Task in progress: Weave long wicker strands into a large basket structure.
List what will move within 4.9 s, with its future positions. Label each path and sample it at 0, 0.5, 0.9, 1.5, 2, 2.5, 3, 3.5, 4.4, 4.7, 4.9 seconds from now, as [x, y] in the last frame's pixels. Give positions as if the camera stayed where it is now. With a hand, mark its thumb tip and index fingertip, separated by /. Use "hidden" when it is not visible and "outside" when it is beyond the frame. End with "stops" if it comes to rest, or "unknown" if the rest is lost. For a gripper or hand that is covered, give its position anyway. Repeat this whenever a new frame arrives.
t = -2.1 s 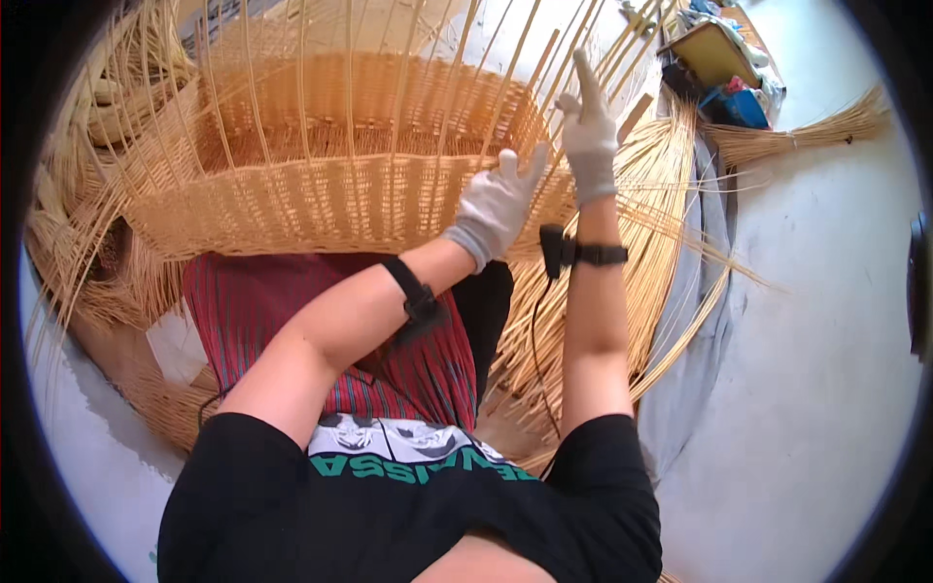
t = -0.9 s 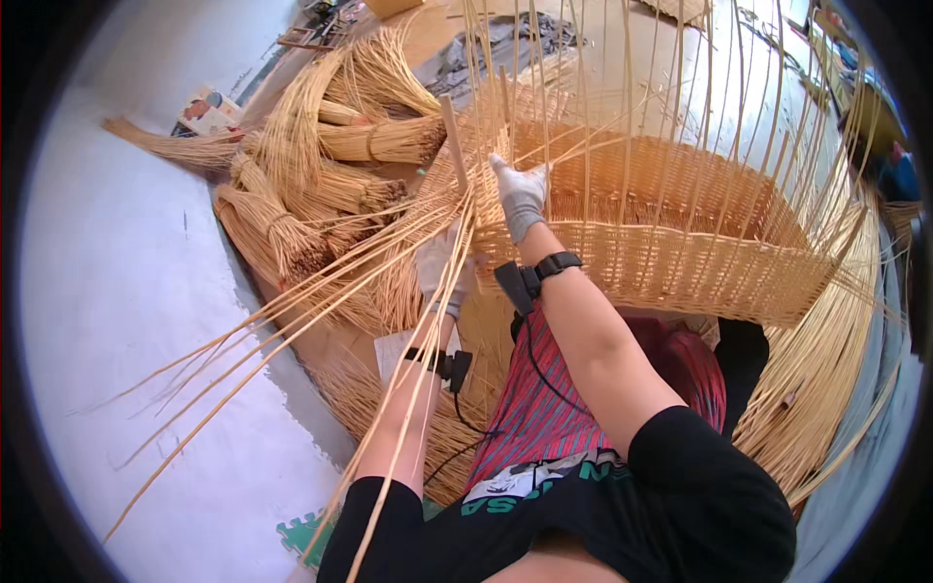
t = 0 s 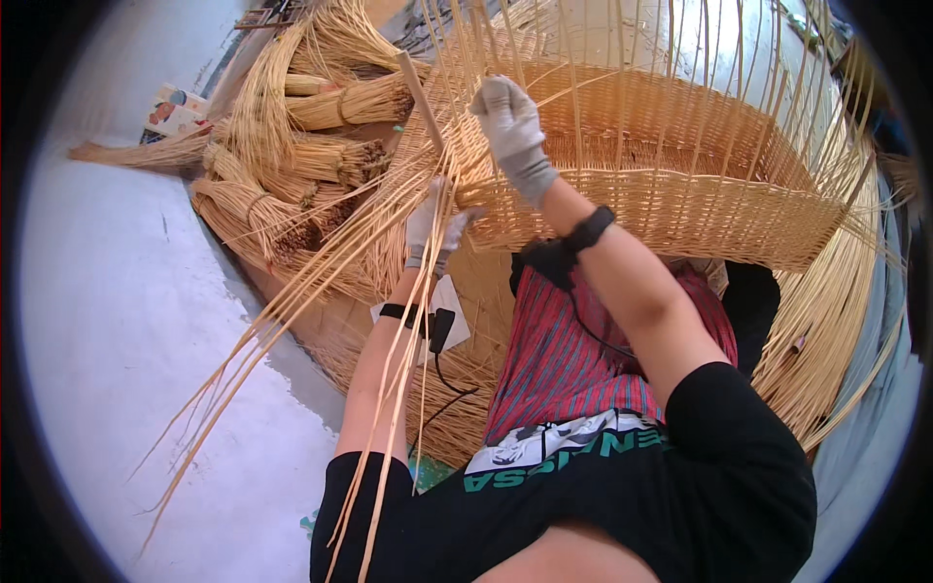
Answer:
large rectangular wicker basket: [641, 172] [643, 167] [644, 161] [651, 160] [631, 160] [629, 163] stops
long wicker strand: hidden [560, 164] [518, 111] [513, 110] [676, 172] [646, 164] [621, 187] [573, 107] [644, 135] [683, 185] [727, 192]
left hand: [482, 218]/[445, 193] [499, 176]/[498, 148] [514, 155]/[516, 159] [507, 150]/[510, 145] [611, 173]/[616, 142] [429, 261]/[427, 245] [473, 264]/[472, 247] [567, 146]/[559, 166] [600, 199]/[623, 152] [610, 188]/[635, 158] [658, 208]/[687, 170]
right hand: [489, 95]/[475, 114] [615, 163]/[615, 159] [543, 58]/[547, 18] [522, 93]/[555, 44] [704, 186]/[710, 163] [697, 155]/[684, 153] [666, 199]/[656, 194] [592, 48]/[588, 3] [663, 89]/[639, 41] [714, 203]/[716, 180] [733, 199]/[747, 178]

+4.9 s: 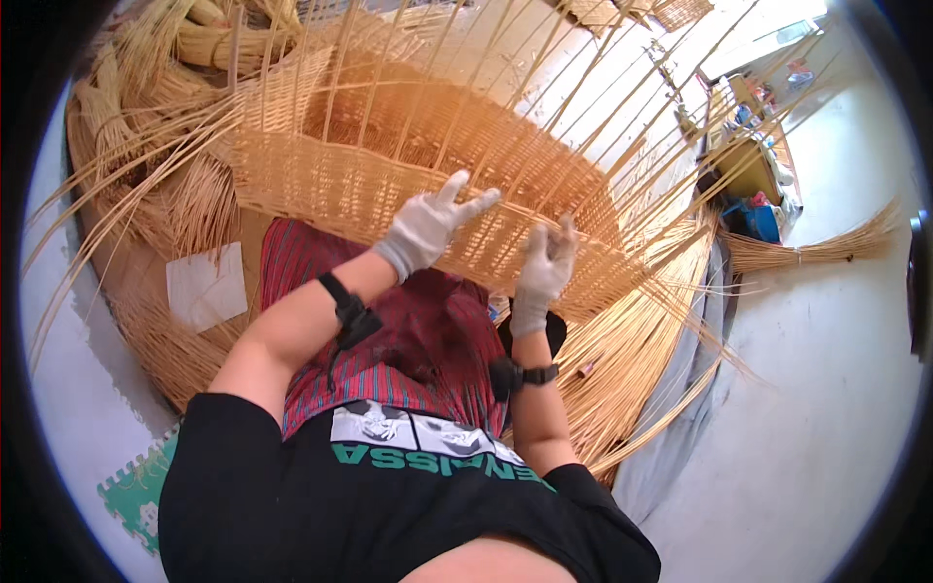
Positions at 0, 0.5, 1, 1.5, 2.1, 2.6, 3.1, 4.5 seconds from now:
large rectangular wicker basket: [430, 172] [442, 176] [468, 186] [461, 183] [358, 139] [379, 135] [387, 134] [431, 157]
long wicker strand: [525, 216] [563, 214] [606, 212] [649, 244] hidden hidden hidden hidden
long wicker strand: hidden hidden hidden hidden hidden [190, 238] [325, 132] [313, 73]
left hand: [451, 216]/[490, 188] [514, 232]/[551, 208] [554, 248]/[588, 220] [606, 258]/[630, 241] [224, 165]/[223, 154] [219, 180]/[212, 149] [179, 130]/[194, 109] [277, 124]/[264, 119]
right hand: [530, 223]/[551, 208] [573, 206]/[595, 184] [624, 219]/[642, 200] [673, 224]/[687, 209] [561, 196]/[582, 182] [175, 320]/[165, 288] [424, 116]/[383, 147] [338, 1]/outside

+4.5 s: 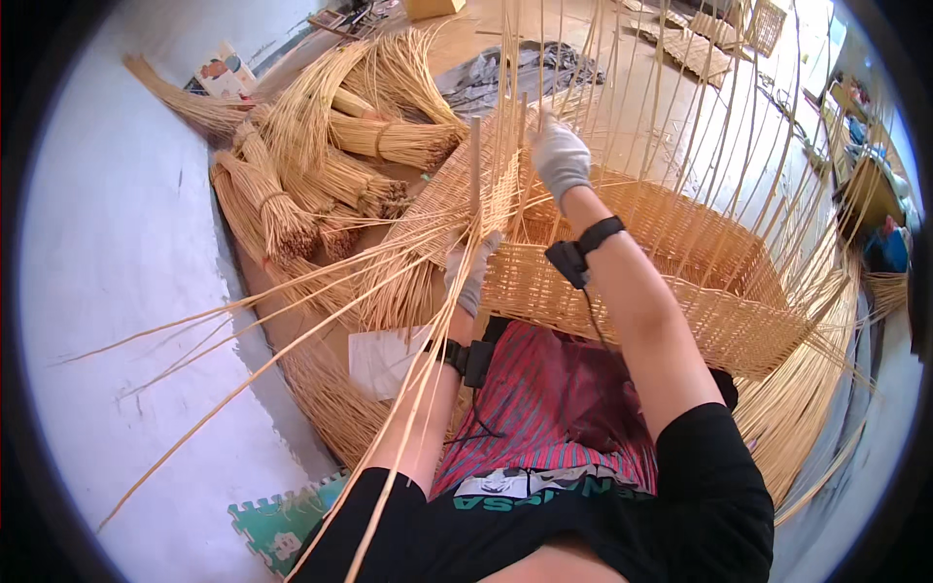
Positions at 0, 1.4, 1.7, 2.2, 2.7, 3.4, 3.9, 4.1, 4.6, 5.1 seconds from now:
large rectangular wicker basket: [634, 265] [623, 260] [627, 257] [633, 265] [655, 271] [678, 279] [674, 281] [623, 265] [622, 264] [630, 261]
long wicker strand: [522, 189] [640, 233] [665, 279] [715, 296] [762, 312] [794, 312] [793, 333] hidden hidden hidden
left hand: [495, 235]/[480, 228] [604, 290]/[624, 251] [614, 274]/[634, 253] [663, 288]/[693, 266] [728, 320]/[753, 298] [755, 333]/[777, 307] [759, 352]/[785, 319] [665, 342]/[680, 332] [445, 243]/[447, 240] [464, 267]/[448, 232]
right hand: [529, 121]/[533, 97] [660, 212]/[668, 179] [713, 277]/[736, 255] [742, 306]/[740, 300] [774, 301]/[779, 281] [816, 294]/[817, 281] [781, 340]/[796, 319] [774, 325]/[792, 313] [496, 325]/[482, 309] [586, 229]/[595, 208]

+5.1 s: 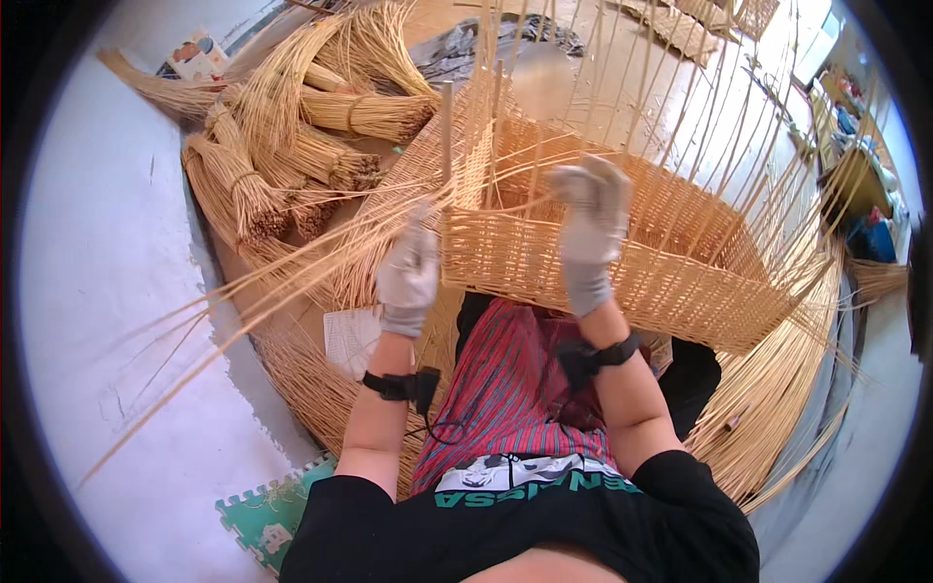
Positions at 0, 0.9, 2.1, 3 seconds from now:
large rectangular wicker basket: [612, 236] [595, 235] [649, 251] [625, 242]
long wicker strand: [510, 187] [615, 189] [744, 252] [781, 312]
left hand: [436, 243]/[418, 206] [557, 259]/[576, 215] [703, 286]/[728, 263] [671, 310]/[688, 296]
right hand: [567, 202]/[577, 179] [641, 159]/[656, 130] [757, 247]/[768, 222] [751, 299]/[773, 286]

